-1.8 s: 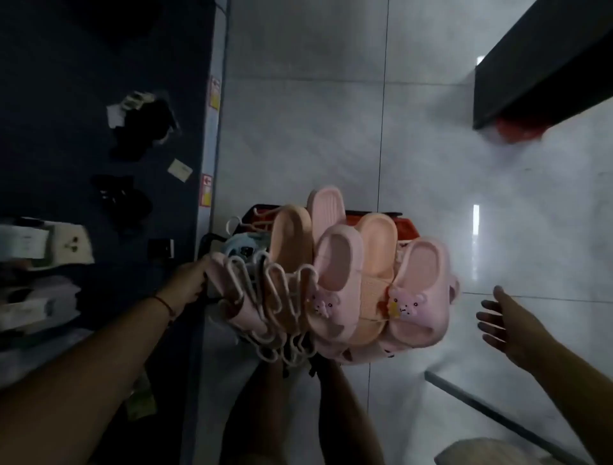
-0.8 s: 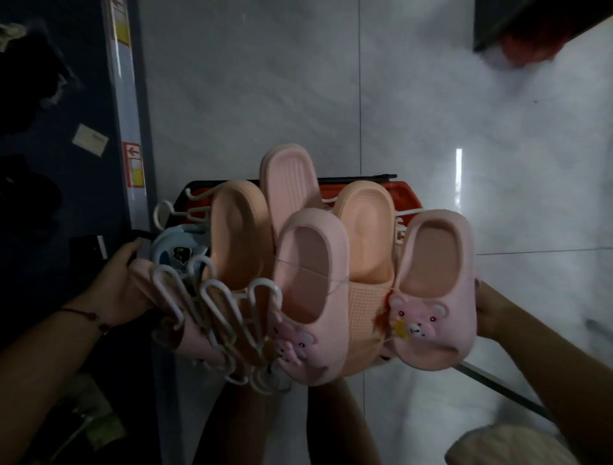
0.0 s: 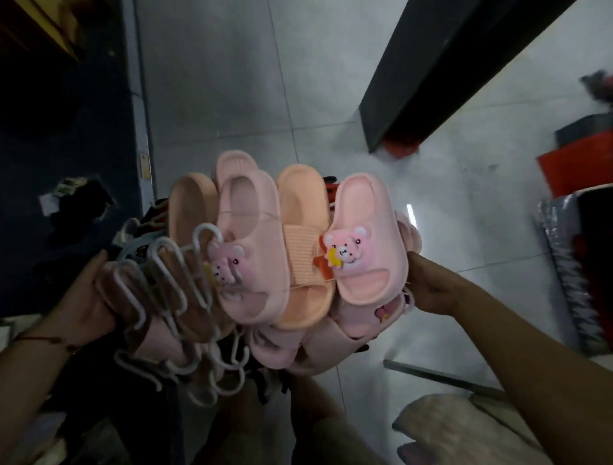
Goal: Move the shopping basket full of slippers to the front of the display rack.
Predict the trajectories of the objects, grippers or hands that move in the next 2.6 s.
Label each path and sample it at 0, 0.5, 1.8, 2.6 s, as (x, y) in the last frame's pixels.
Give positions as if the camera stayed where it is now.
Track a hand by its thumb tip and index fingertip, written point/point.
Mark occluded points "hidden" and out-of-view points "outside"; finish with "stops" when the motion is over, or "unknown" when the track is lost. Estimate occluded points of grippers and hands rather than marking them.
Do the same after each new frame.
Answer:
red shopping basket of slippers: (261, 280) (279, 205) outside outside
pink bear slippers with hanger: (297, 246) (364, 99) outside outside
orange slippers with hanger: (257, 244) (265, 120) outside outside
left hand: (115, 250)/(151, 263) outside/(48, 139) outside outside
right hand: (383, 251)/(375, 260) (508, 153)/(475, 179) outside outside

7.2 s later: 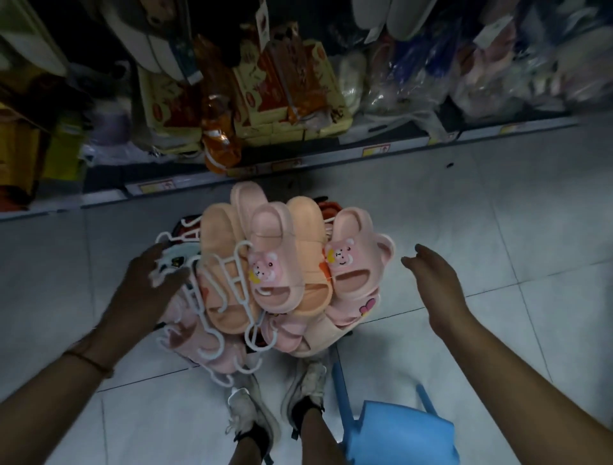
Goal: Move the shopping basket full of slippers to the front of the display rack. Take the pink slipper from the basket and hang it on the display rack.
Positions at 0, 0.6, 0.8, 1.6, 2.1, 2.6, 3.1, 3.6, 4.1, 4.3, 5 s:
pink bear slippers with hanger: (305, 256) (305, 256) (305, 256) (298, 256) (318, 242) (337, 213) outside hidden hidden hidden hidden
left hand: (189, 268)/(178, 245) (273, 284)/(250, 233) (262, 290)/(225, 245) (262, 286)/(238, 257) (228, 295)/(213, 280) (299, 297)/(284, 263) unknown
right hand: (406, 256)/(415, 241) (273, 282)/(271, 242) (261, 283)/(265, 244) (252, 272)/(252, 241) (284, 236)/(299, 208) (331, 175)/(335, 173) unknown

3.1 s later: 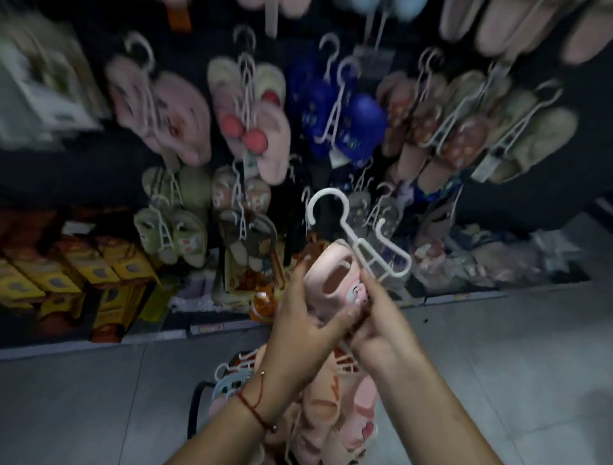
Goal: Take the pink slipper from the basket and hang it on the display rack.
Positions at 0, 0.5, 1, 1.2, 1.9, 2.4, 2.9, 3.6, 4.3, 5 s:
pink bear slippers with hanger: (337, 283) (307, 217) (359, 126) (394, 101) (419, 39) (406, 76) (395, 54) (411, 14) outside outside
left hand: (357, 307)/(319, 258) (309, 101)/(303, 99) outside outside outside outside (427, 129)/(366, 65) outside outside outside
right hand: (354, 266)/(336, 271) (415, 126)/(342, 199) outside outside outside outside outside outside outside outside

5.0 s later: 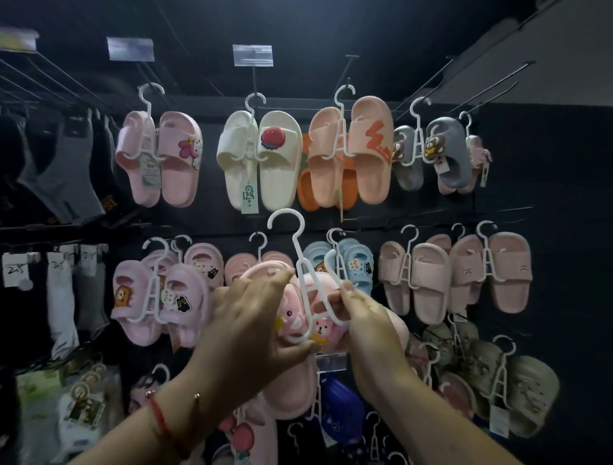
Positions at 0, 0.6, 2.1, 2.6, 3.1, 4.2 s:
pink bear slippers with hanger: (306, 331) (297, 313) (217, 239) (304, 232) (418, 229) outside
left hand: (317, 348)/(290, 272) (297, 342)/(280, 276) (225, 269)/(215, 207) (308, 259)/(300, 189) (425, 259)/(371, 153) outside
right hand: (345, 283)/(319, 303) (339, 266)/(353, 242) (273, 207)/(271, 194) (297, 152)/(310, 172) (433, 151)/(441, 172) outside

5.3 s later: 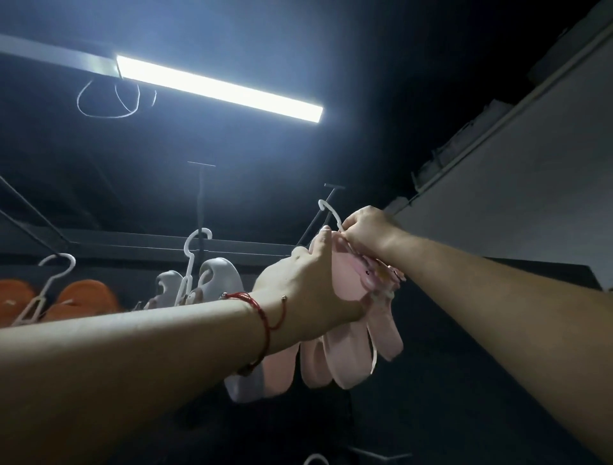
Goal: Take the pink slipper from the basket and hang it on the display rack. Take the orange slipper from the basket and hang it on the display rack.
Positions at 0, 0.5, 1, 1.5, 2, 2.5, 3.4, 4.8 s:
pink bear slippers with hanger: (354, 307) (341, 325) (328, 326) hidden hidden hidden hidden hidden
right hand: (330, 235)/(342, 244) (333, 262)/(338, 266) (330, 271)/(331, 264) unknown

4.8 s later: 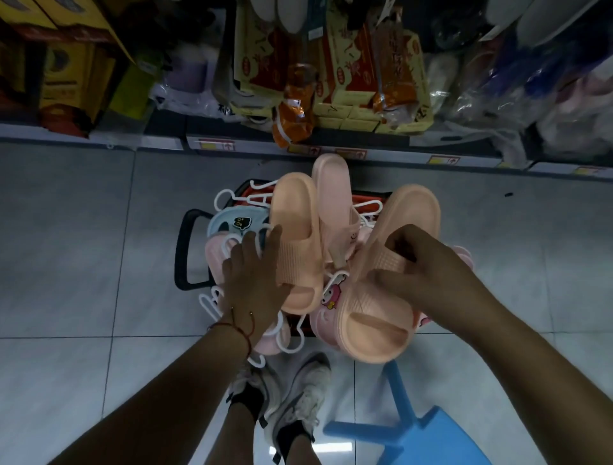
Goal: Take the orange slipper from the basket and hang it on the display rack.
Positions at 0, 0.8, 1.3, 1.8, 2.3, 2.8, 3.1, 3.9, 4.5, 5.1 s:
orange slippers with hanger: (350, 264) (341, 262) (450, 254) hidden hidden hidden hidden hidden hidden hidden
left hand: (290, 280)/(271, 226) (298, 291)/(304, 236) (409, 238)/(477, 126) unknown
right hand: (369, 271)/(381, 244) (312, 252)/(320, 252) (479, 237)/(511, 248) unknown

